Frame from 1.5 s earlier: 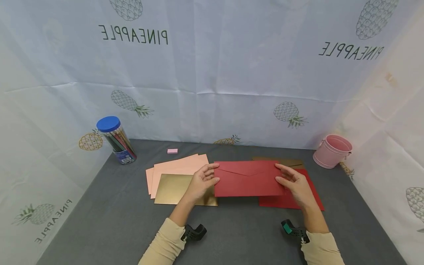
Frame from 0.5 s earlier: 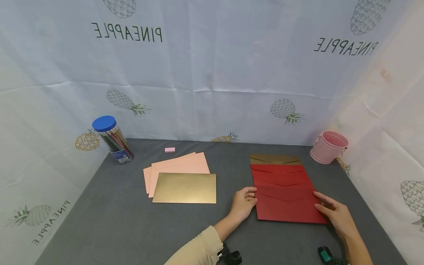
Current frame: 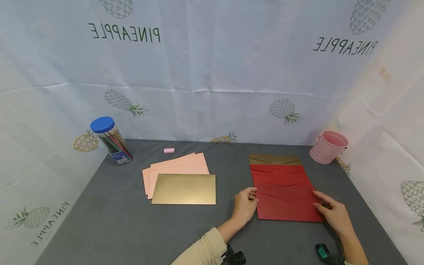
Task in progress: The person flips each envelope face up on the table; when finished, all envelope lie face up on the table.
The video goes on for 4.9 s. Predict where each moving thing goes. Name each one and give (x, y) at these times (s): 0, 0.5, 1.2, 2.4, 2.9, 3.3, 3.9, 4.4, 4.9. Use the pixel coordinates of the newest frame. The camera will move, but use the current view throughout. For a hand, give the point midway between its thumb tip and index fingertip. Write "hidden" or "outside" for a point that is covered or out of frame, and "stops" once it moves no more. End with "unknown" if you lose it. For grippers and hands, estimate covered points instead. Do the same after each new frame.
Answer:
gold envelope: (184, 189) (184, 189) (184, 189) (185, 189) (189, 185) (192, 182) (192, 180) (196, 171) (196, 155)
left hand: (259, 197) (259, 199) (216, 185) (157, 181) (159, 179) (161, 179) (162, 179) (175, 169) (210, 166)
right hand: (316, 200) (319, 201) (301, 191) (214, 189) (218, 184) (220, 182) (221, 180) (223, 171) (210, 168)

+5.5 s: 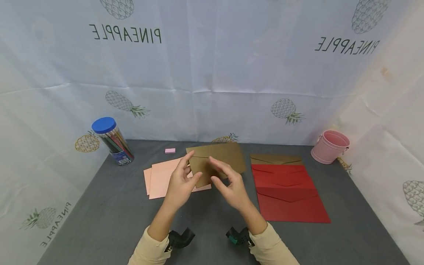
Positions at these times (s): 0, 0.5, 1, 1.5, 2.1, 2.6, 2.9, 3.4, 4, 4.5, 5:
gold envelope: (217, 162) (214, 165) (217, 171) (231, 172) (239, 166) (230, 165) (226, 163) stops
pink envelope: (147, 179) (147, 179) (147, 179) (147, 179) (147, 179) (156, 170) (156, 172) (163, 168) stops
left hand: (197, 163) (188, 160) (191, 167) (205, 168) (216, 160) (207, 160) (204, 158) (202, 158) (199, 156) (179, 164) (146, 185)
right hand: (212, 170) (245, 158) (245, 164) (256, 164) (265, 161) (254, 160) (249, 157) (247, 157) (247, 156) (225, 164) (198, 172)

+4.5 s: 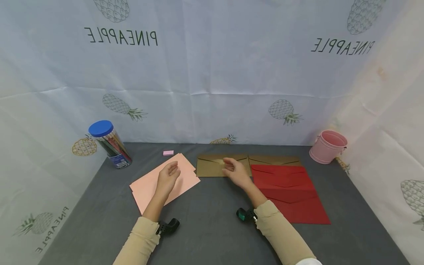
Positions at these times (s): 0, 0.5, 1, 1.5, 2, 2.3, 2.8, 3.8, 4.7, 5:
pink envelope: (163, 188) (163, 188) (165, 188) (162, 190) (158, 188) (162, 188) (174, 189) (202, 160) (221, 166) (218, 165)
left hand: (177, 167) (143, 188) (133, 199) (128, 198) (123, 198) (127, 195) (138, 194) (215, 171) (196, 165) (192, 164)
right hand: (223, 165) (196, 174) (190, 175) (188, 176) (185, 174) (187, 175) (199, 177) (221, 167) (225, 166) (246, 159)

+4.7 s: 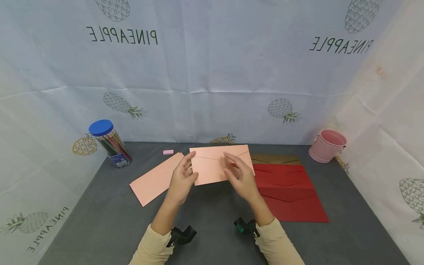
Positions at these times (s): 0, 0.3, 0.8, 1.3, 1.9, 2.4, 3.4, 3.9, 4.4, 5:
pink envelope: (221, 163) (217, 162) (218, 171) (221, 178) (220, 172) stops
left hand: (195, 163) (191, 162) (192, 169) (195, 177) (195, 172) (194, 174) (170, 176) (141, 182) (134, 186) (134, 185)
right hand: (225, 164) (245, 157) (246, 165) (247, 173) (247, 169) (247, 170) (217, 166) (189, 167) (185, 166) (185, 164)

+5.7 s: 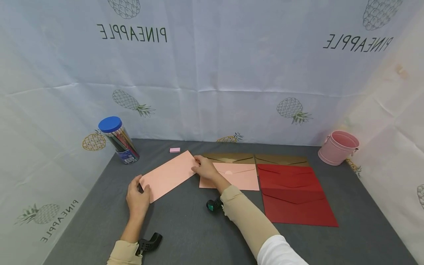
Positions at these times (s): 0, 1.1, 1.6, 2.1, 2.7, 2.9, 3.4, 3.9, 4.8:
pink envelope: (169, 176) (168, 171) (182, 174) (191, 180) (198, 166) (199, 164) (208, 153) (222, 153) (222, 166)
left hand: (141, 182) (136, 179) (149, 177) (158, 179) (168, 170) (191, 167) (220, 165) (210, 163) (195, 162)
right hand: (192, 162) (192, 159) (206, 162) (218, 171) (226, 162) (225, 161) (221, 168) (212, 174) (251, 156)

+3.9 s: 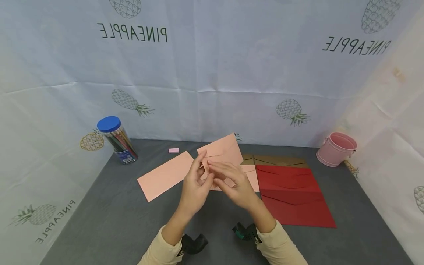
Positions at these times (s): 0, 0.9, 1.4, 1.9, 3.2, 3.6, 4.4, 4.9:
pink envelope: (222, 153) (222, 166) (223, 171) (225, 189) (228, 189) (228, 189) (222, 191) (222, 191)
left hand: (210, 163) (194, 162) (194, 165) (195, 182) (201, 183) (201, 184) (179, 180) (149, 183)
right hand: (212, 175) (250, 157) (249, 162) (250, 181) (254, 184) (254, 186) (240, 178) (204, 167)

